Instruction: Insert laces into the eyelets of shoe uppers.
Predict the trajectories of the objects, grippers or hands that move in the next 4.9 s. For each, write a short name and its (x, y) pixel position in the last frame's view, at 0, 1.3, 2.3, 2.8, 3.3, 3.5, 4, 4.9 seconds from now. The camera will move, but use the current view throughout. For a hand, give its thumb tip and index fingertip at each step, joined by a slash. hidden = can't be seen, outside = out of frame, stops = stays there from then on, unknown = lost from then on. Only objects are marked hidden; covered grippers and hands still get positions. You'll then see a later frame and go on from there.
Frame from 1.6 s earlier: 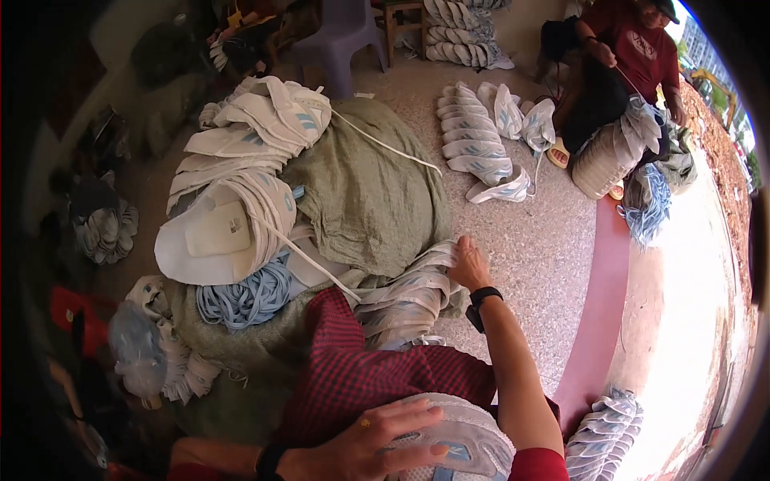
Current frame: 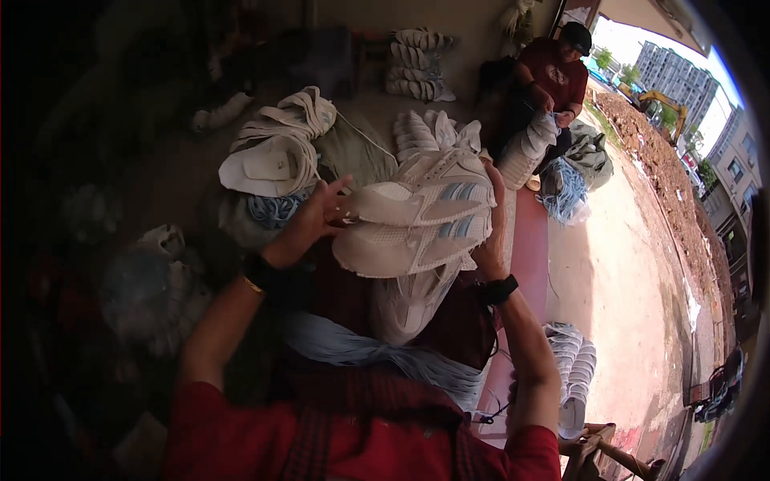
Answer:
stack of white shoe uppers: (415, 216) (419, 269) (417, 269) (410, 269) (418, 264) (413, 258) (420, 253) (420, 253)
light blue shoelace: hidden hidden hidden hidden hidden hidden (417, 346) (410, 365)
left hand: (329, 185)/(357, 188) (407, 264)/(396, 191) (421, 222)/(430, 199) (426, 204)/(409, 196) (426, 201)/(414, 197) (394, 218)/(388, 201) (389, 340)/(393, 334) (397, 352)/(404, 351)
right hand: (465, 198)/(495, 162) (455, 229)/(466, 200) (448, 214)/(461, 187) (419, 228)/(454, 186) (451, 225)/(465, 195) (465, 287)/(466, 270) (437, 355)/(436, 353) (445, 391)/(429, 374)

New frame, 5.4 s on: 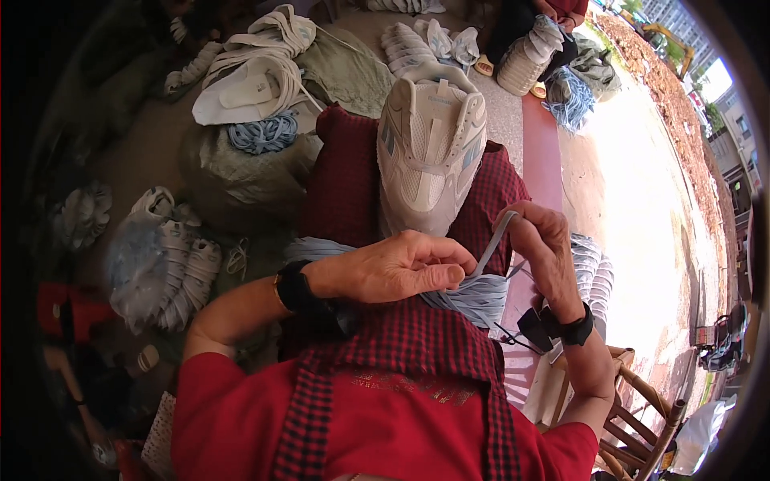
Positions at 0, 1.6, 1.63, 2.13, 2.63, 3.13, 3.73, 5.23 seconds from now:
light blue shoelace: (491, 247) (461, 250) (462, 251) (477, 263) (447, 250) (499, 185) (449, 161) (432, 158)
left hand: (460, 274)/(467, 280) (414, 255)/(403, 273) (416, 255)/(407, 273) (431, 265)/(424, 284) (442, 256)/(436, 245) outside (397, 139)/(402, 131) (419, 155)/(417, 140)
right hand: (513, 222)/(500, 233) (497, 257)/(504, 261) (500, 256)/(507, 259) (545, 241)/(539, 229) (464, 253)/(446, 255) (469, 195)/(468, 198) (459, 165)/(463, 167) (448, 158)/(462, 161)

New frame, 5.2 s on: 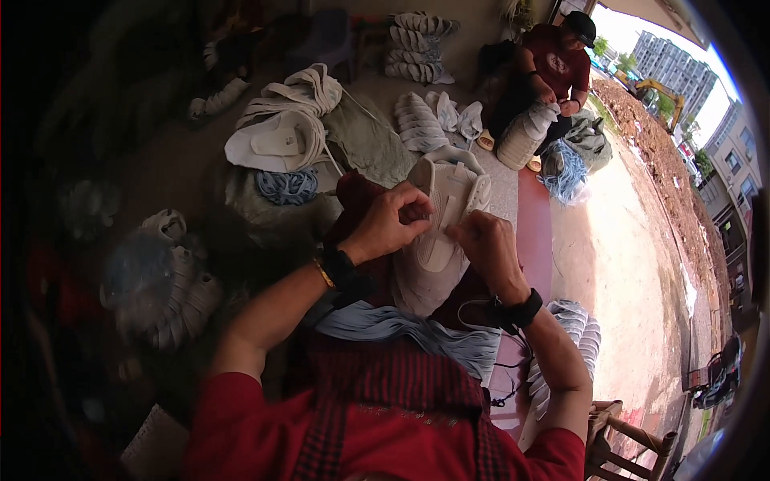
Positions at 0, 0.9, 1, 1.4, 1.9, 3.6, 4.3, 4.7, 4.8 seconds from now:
light blue shoelace: (440, 228) (390, 216) (341, 217) (393, 236) (434, 228) (486, 239) (447, 231) (439, 232) (439, 230)
left hand: (429, 225)/(429, 212) (264, 195)/(262, 191) (83, 202)/(81, 192) (207, 157)/(207, 145) (407, 237)/(401, 219) (76, 199)/(76, 179) (419, 209)/(424, 203) (420, 217)/(423, 215) (417, 220)/(419, 221)
right hand: (454, 230)/(465, 233) (461, 254)/(462, 233) (452, 250)/(457, 229) (469, 251)/(472, 238) (471, 251)/(475, 249) (660, 391)/(667, 389) (500, 238)/(495, 219) (473, 239)/(471, 232) (472, 243)/(472, 237)

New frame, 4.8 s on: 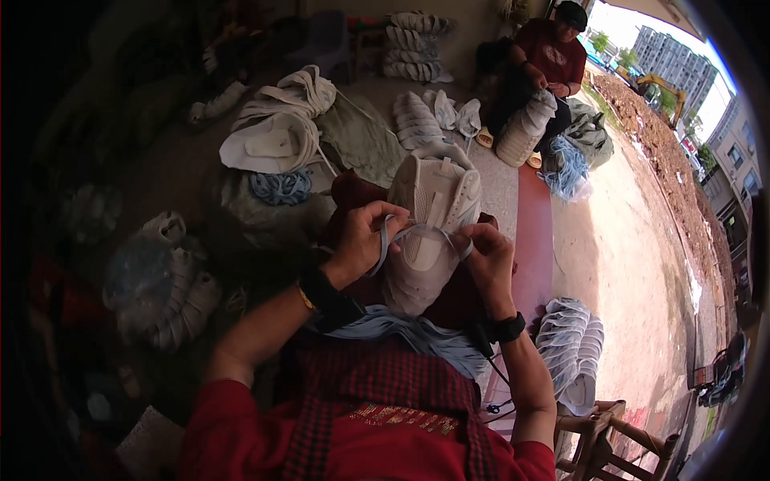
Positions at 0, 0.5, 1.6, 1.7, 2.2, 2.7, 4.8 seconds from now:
light blue shoelace: (427, 228) (423, 230) (420, 231) (421, 230) (451, 255) (447, 244) (447, 241)
left hand: (403, 219)/(406, 219) (396, 230)/(397, 225) (405, 223)/(403, 216) (404, 224)/(404, 216) (405, 223)/(424, 207) (397, 220)/(413, 206) (420, 217)/(411, 214)
right hand: (461, 240)/(461, 234) (457, 248)/(458, 243) (457, 237)/(453, 222) (457, 236)/(454, 221) (454, 228)/(442, 211) (447, 232)/(428, 208) (453, 175)/(462, 174)

